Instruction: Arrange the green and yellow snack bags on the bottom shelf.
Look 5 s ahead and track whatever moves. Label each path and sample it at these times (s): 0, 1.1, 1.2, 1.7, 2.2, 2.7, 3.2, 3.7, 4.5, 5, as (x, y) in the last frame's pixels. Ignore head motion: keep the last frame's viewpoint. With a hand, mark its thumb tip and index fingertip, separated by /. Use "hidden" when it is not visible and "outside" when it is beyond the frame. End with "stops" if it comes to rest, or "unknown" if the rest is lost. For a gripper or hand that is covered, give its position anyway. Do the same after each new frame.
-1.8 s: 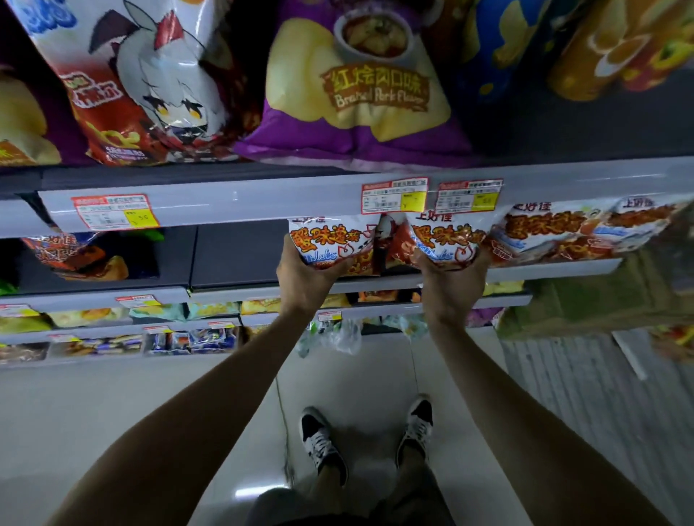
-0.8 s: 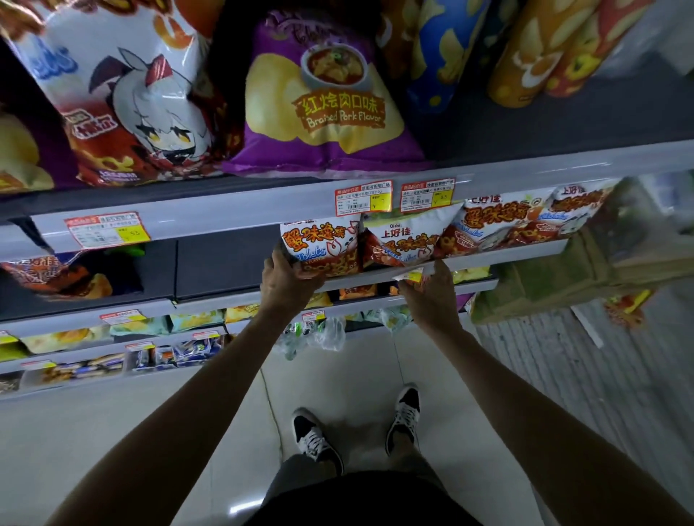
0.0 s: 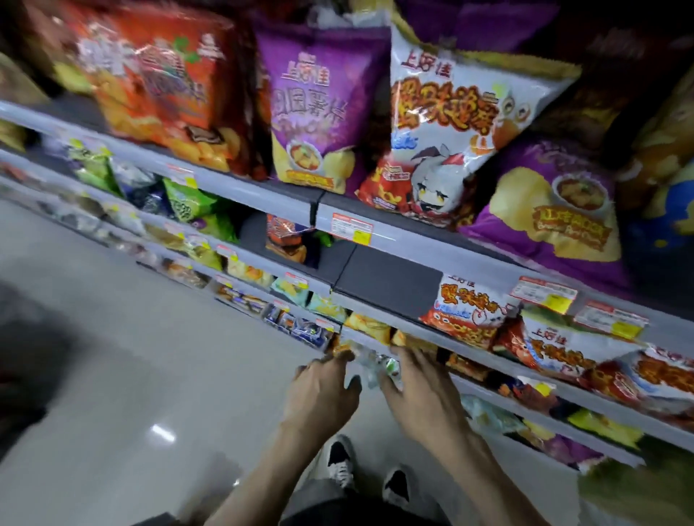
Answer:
green onion rings bag: (198, 209) (198, 209) (198, 209) (198, 209) (203, 213) (202, 213) (143, 228) (131, 227) (251, 238) (286, 243)
dark blue and orange snack bag: (291, 239) (291, 239) (291, 239) (291, 239) (285, 236) (290, 240) (223, 213) (199, 205) (193, 209) (193, 209)
left hand: (356, 374)/(352, 351) (176, 308)/(184, 294) (177, 301)/(184, 285) (187, 253)/(171, 231) (203, 227)/(179, 204) (195, 229)/(179, 212) (142, 245)/(122, 218) (128, 242)/(110, 222) (231, 246)/(218, 229) (271, 251)/(263, 236)
right hand: (380, 369)/(391, 345) (189, 318)/(215, 306) (201, 312)/(221, 298) (251, 248)/(301, 252) (262, 225)/(299, 234) (268, 243)/(300, 241) (204, 220)/(239, 216) (167, 208)/(229, 215) (233, 268)/(262, 258) (278, 262)/(296, 246)

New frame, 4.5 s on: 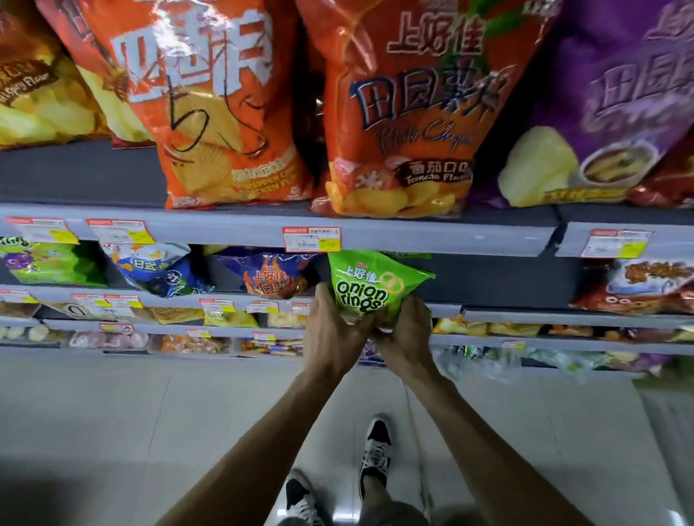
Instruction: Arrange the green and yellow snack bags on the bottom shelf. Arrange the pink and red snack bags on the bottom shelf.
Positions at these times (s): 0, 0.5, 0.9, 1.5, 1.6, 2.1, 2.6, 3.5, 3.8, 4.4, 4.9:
green onion rings bag: (371, 285) (401, 274) stops
green onion rings bag: (46, 264) (46, 264) (46, 264) (46, 264) (46, 264) (46, 264) (46, 264) (47, 256) (42, 257) outside outside
blue and white snack bag: (155, 269) (155, 269) (155, 269) (155, 269) (155, 269) (155, 269) (155, 269) (153, 262) (160, 266) (64, 254) (61, 247)
left hand: (383, 309)/(343, 292) (409, 293)/(380, 277) (385, 317)/(364, 288) (229, 392)/(234, 356) (181, 404)/(189, 369) (79, 383)/(92, 366) (46, 364)/(52, 342) (39, 252)/(26, 254) (38, 259)/(17, 264) outside outside
right hand: (362, 332)/(390, 305) (402, 301)/(414, 274) (405, 297)/(427, 272) (269, 376)/(298, 353) (223, 392)/(255, 365) (135, 376)/(172, 352) (120, 317)/(183, 276) (125, 281)/(167, 268) (136, 287)/(164, 274) (46, 273)/(77, 257) (44, 253)/(82, 243)

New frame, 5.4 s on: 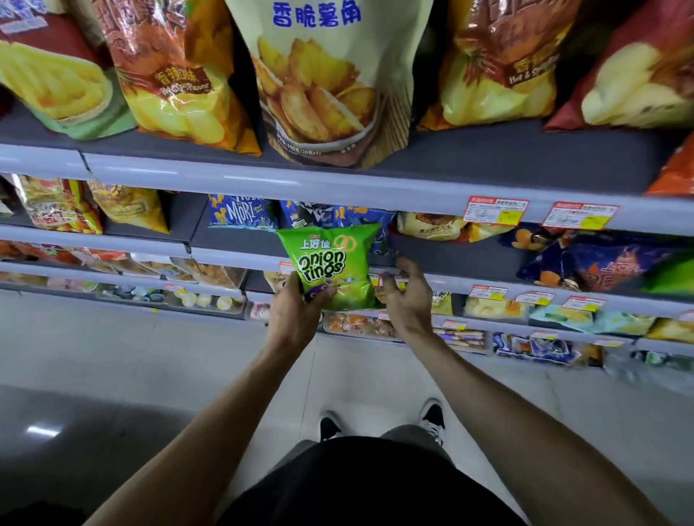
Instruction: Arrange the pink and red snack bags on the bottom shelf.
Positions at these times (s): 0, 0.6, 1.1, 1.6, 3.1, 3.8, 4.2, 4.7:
green onion rings bag: (330, 266) (453, 246) (462, 254) stops
left hand: (330, 287)/(315, 280) (454, 254)/(437, 250) (464, 266)/(451, 245) (470, 267)/(447, 256) (96, 324)/(100, 311) (7, 283)/(18, 275) outside (42, 205)/(23, 191)
right hand: (385, 274)/(395, 262) (481, 263)/(491, 252) (482, 275)/(495, 262) (494, 276)/(496, 276) (119, 294)/(142, 281) (45, 267)/(70, 261) (72, 257)/(118, 240) (80, 210)/(147, 202)

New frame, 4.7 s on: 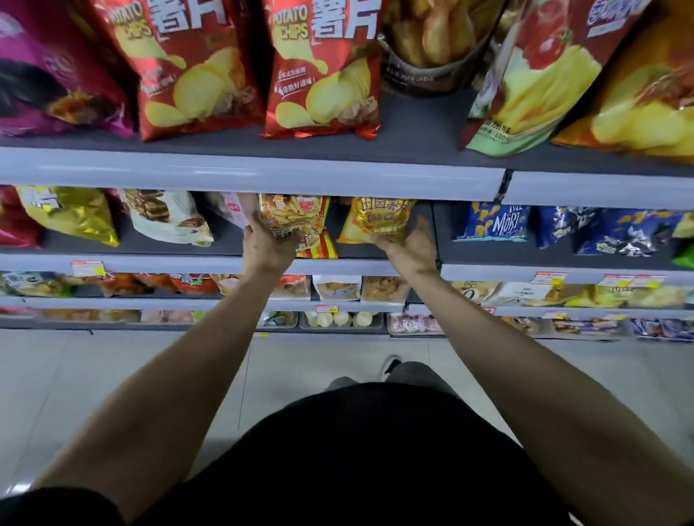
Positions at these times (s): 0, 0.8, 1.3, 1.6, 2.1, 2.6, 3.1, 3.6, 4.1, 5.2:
red and yellow striped snack bag: (295, 223) (260, 237) (236, 265) (292, 246) (380, 230) (377, 225) stops
yellow potato chips bag: (376, 219) (361, 224) (303, 219) (301, 222) (297, 227) stops
left hand: (302, 231)/(261, 216) (254, 256)/(236, 250) (229, 285)/(206, 276) (281, 263)/(260, 253) (372, 240)/(355, 225) (368, 231)/(357, 215) (370, 245)/(358, 220) (324, 297)/(321, 280) (244, 312)/(239, 290) outside
right hand: (367, 234)/(410, 220) (355, 251)/(378, 228) (304, 241)/(325, 223) (340, 251)/(346, 241) (393, 250)/(401, 243) (394, 233)/(401, 223) (400, 238)/(408, 224) (368, 298)/(374, 273) (300, 319)/(301, 288) (26, 318)/(37, 297)

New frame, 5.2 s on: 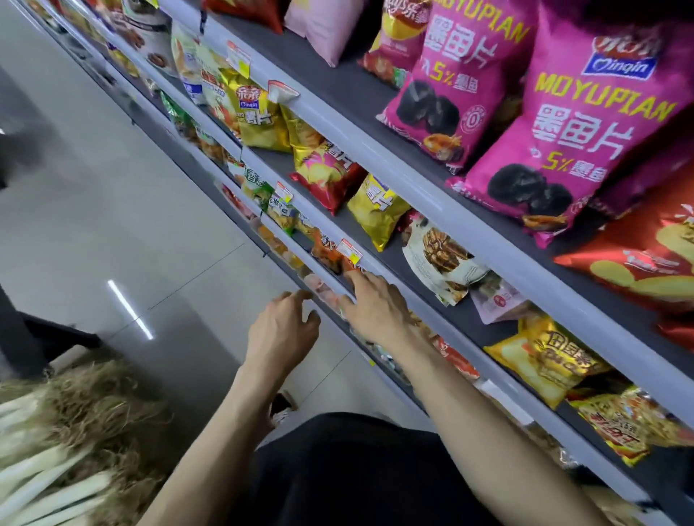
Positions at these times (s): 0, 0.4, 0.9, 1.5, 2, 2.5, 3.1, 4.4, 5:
pink Qinqin chips bag: (329, 176) (329, 176) (329, 176) (329, 176) (329, 177) (329, 179) (290, 164) (367, 209) (363, 210)
gold Qinqin chips bag: (378, 209) (378, 209) (378, 209) (369, 207) (374, 209) (373, 213) (352, 198) (321, 174) (321, 174)
left hand: (314, 306)/(313, 290) (269, 251)/(272, 243) (267, 217)/(270, 207) (298, 187)/(296, 162) (332, 180)/(314, 152) (330, 182)/(314, 159) (281, 177)/(269, 157) (350, 210)/(351, 194) (321, 216)/(333, 204)
right hand: (342, 294)/(350, 278) (312, 271)/(322, 261) (318, 224)/(330, 213) (351, 204)/(382, 221) (353, 188)/(393, 215) (357, 219)/(386, 229) (348, 225)/(361, 221) (365, 220)/(388, 217) (357, 226)/(382, 229)

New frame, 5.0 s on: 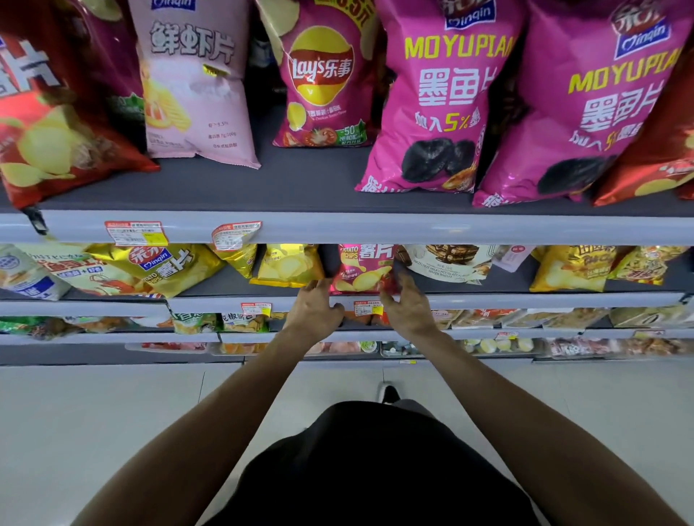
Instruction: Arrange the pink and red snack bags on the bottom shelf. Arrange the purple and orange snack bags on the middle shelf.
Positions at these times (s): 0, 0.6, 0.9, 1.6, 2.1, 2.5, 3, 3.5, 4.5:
red Qinqin chips bag: (54, 119) (54, 119) (54, 119) (54, 119) (54, 119) (42, 87) (62, 89) (46, 92) outside
magenta Lay's chips bag: (325, 76) (325, 76) (325, 76) (325, 76) (325, 76) (325, 76) (333, 75) (345, 78) (67, 78)
left hand: (338, 305)/(331, 283) (242, 347)/(237, 334) (180, 335)/(175, 317) outside outside (1, 132)/outside (48, 111)/(9, 84) (39, 137)/outside outside
right hand: (379, 286)/(394, 270) (274, 328)/(282, 305) (198, 315)/(203, 290) outside outside (49, 135)/(70, 81) (264, 110)/(355, 75) (282, 91)/(378, 83) outside/(70, 40)

